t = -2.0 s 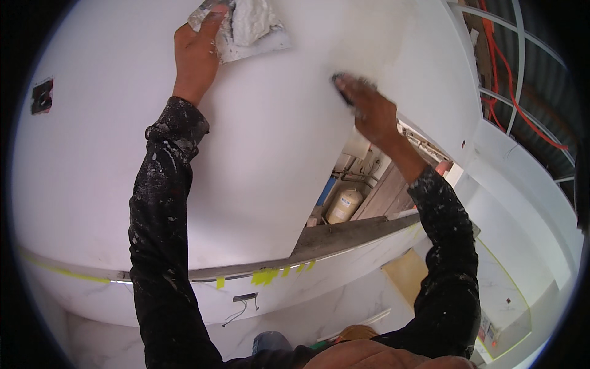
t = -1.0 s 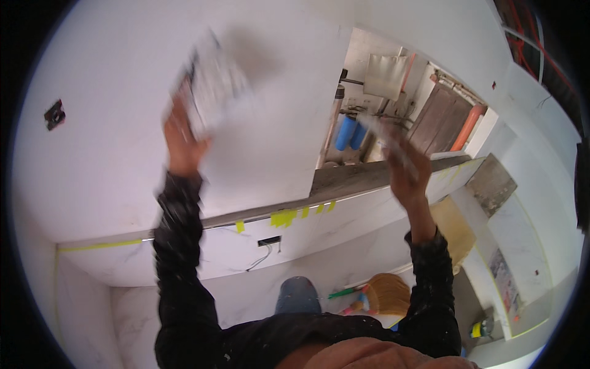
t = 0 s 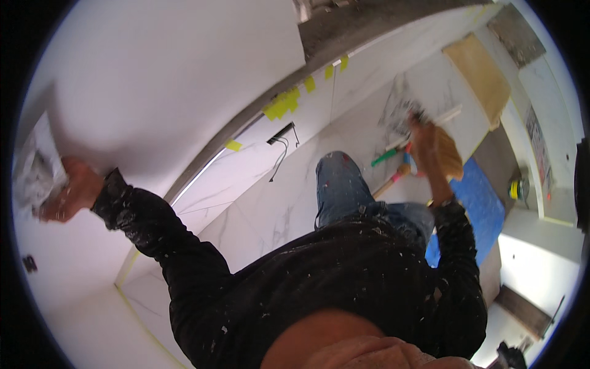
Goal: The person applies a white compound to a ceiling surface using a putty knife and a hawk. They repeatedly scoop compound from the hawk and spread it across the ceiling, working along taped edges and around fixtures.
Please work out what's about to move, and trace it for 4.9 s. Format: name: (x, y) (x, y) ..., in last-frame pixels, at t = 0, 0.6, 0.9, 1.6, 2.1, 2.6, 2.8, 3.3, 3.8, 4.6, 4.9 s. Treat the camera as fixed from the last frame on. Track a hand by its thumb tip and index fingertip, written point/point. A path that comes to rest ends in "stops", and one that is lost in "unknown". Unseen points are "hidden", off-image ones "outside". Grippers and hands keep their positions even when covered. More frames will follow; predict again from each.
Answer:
wide metal scraper loaded with white compound: (39, 168) (38, 171) (39, 167) hidden hidden (96, 57) (228, 91) (292, 64) (217, 60) (242, 172) (266, 152)
putty knife with dark grip: (402, 113) (415, 44) (359, 123) (315, 80) (279, 59) (350, 131) (382, 104) (366, 82) (364, 73) hidden outside
left hand: (50, 158)/(33, 178) (50, 170)/(32, 183) (42, 191)/(33, 178) unknown
right hand: (411, 114)/(408, 115) (420, 56)/(413, 53) (370, 129)/(365, 131) (334, 80)/(319, 68) (286, 43)/(282, 6) (362, 123)/(349, 118) (393, 108)/(384, 95) (385, 90)/(365, 81) (379, 73)/(366, 60) unknown

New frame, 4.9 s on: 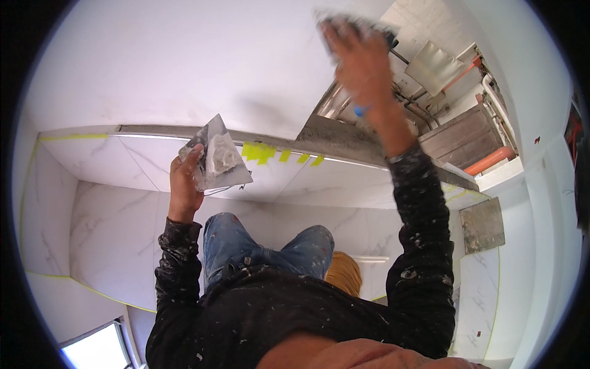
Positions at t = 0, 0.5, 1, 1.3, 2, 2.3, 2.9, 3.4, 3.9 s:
wide metal scraper loaded with white compound: (218, 157) (193, 172) (198, 176) (221, 173) (190, 187) (176, 196) (176, 199) (183, 196) (182, 197)
putty knife with dark grip: (355, 32) (355, 50) (390, 64) (355, 51) (330, 86) (313, 73) (293, 97) (307, 110) (320, 123)
left hand: (198, 149)/(208, 143) (174, 166)/(182, 158) (178, 170)/(186, 163) (198, 166)/(207, 158) (168, 185)/(175, 174) (157, 194)/(162, 183) (156, 197)/(162, 187) (161, 196)/(168, 185) (163, 194)/(171, 182)
right hand: (339, 55)/(327, 26) (346, 82)/(331, 62) (376, 87)/(367, 66) (335, 65)/(328, 36) (311, 94)/(343, 83) (286, 75)/(317, 55) (270, 102)/(291, 82) (356, 20)/outside (316, 137)/(321, 126)

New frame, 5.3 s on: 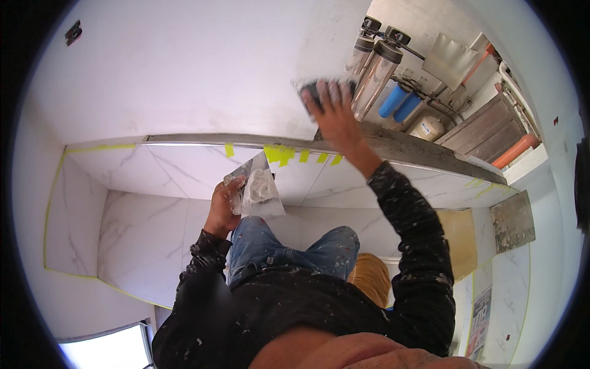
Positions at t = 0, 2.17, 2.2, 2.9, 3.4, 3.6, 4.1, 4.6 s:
wide metal scraper loaded with white compound: (257, 187) (278, 141) (277, 142) (298, 117) (271, 105) (276, 110) (268, 112) (265, 112)
putty knife with dark grip: (324, 93) outside outside (355, 114) (405, 37) outside outside outside
left hand: (239, 180)/(249, 175) (260, 137)/(275, 125) (258, 137)/(272, 126) (277, 111)/(288, 104) (247, 102)/(260, 92) (250, 107)/(262, 98) (243, 110)/(254, 100) (240, 112)/(252, 102)
right hand: (315, 113)/(308, 92) (425, 1)/outside outside (373, 128)/(349, 121) (419, 61)/(404, 29) outside outside outside

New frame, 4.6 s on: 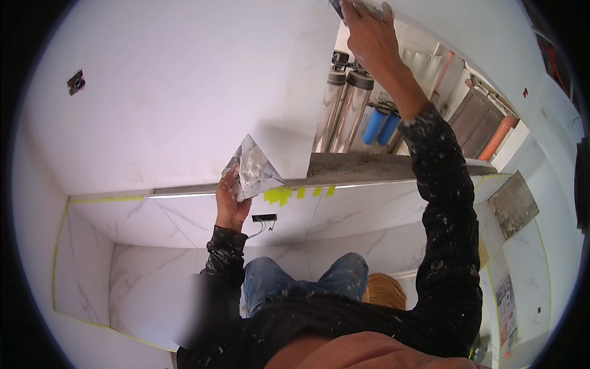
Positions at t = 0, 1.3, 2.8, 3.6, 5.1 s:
wide metal scraper loaded with white compound: (251, 170) (254, 175) (261, 176) (282, 145) (262, 159)
putty knife with dark grip: (355, 8) (314, 80) (335, 88) (357, 18) (365, 36)
left hand: (231, 172)/(240, 162) (234, 176)/(244, 167) (245, 175)/(254, 167) (258, 148)/(272, 134) (243, 159)/(255, 149)
right hand: (357, 25)/(348, 6) (309, 88)/(303, 72) (337, 94)/(337, 85) (366, 34)/(363, 15) (364, 46)/(367, 36)

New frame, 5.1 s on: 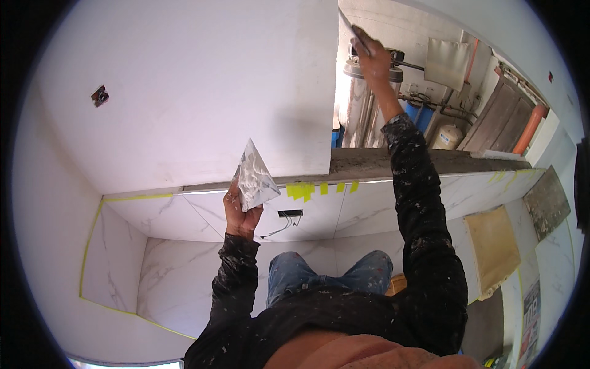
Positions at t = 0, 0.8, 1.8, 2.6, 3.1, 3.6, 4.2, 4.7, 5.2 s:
wide metal scraper loaded with white compound: (254, 178) (264, 178) (277, 190) (269, 190) (256, 190) (219, 199) (217, 198) (212, 206) (214, 204)
putty knife with dark grip: (353, 30) (352, 45) (316, 179) (308, 186) (312, 200) (292, 185) (292, 157) (299, 178) (289, 178)
left hand: (235, 179)/(248, 168) (245, 180)/(257, 167) (255, 185)/(266, 178) (251, 191)/(261, 182) (237, 190)/(245, 181) (205, 198)/(212, 189) (202, 198)/(211, 188) (198, 206)/(205, 196) (199, 204)/(207, 194)
right hand: (354, 42)/(356, 30) (352, 63)/(354, 62) (338, 185)/(315, 182) (325, 200)/(304, 185) (321, 206)/(303, 205) (295, 189)/(296, 185) (284, 153)/(296, 157) (295, 174)/(306, 172) (282, 177)/(301, 171)

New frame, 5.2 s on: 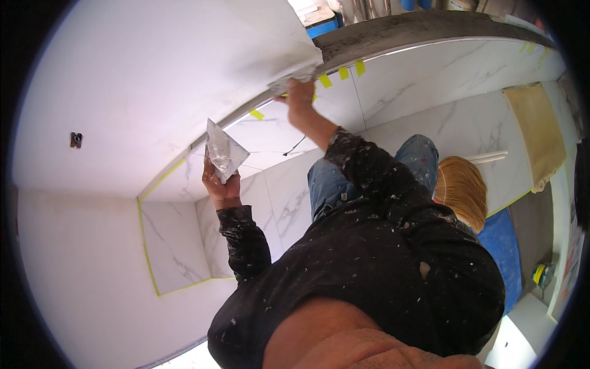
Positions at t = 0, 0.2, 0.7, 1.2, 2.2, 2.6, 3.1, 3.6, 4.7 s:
putty knife with dark grip: (295, 80) (302, 48) (297, 41) (304, 79) (242, 58) (303, 69) (271, 72) (253, 65) (249, 30)
right hand: (286, 83)/(308, 67) (280, 46)/(297, 42) (278, 43)/(292, 40) (298, 82)/(309, 72) (234, 57)/(241, 45) (296, 68)/(306, 62) (265, 75)/(271, 61) (245, 69)/(256, 52) (252, 38)/(250, 30)

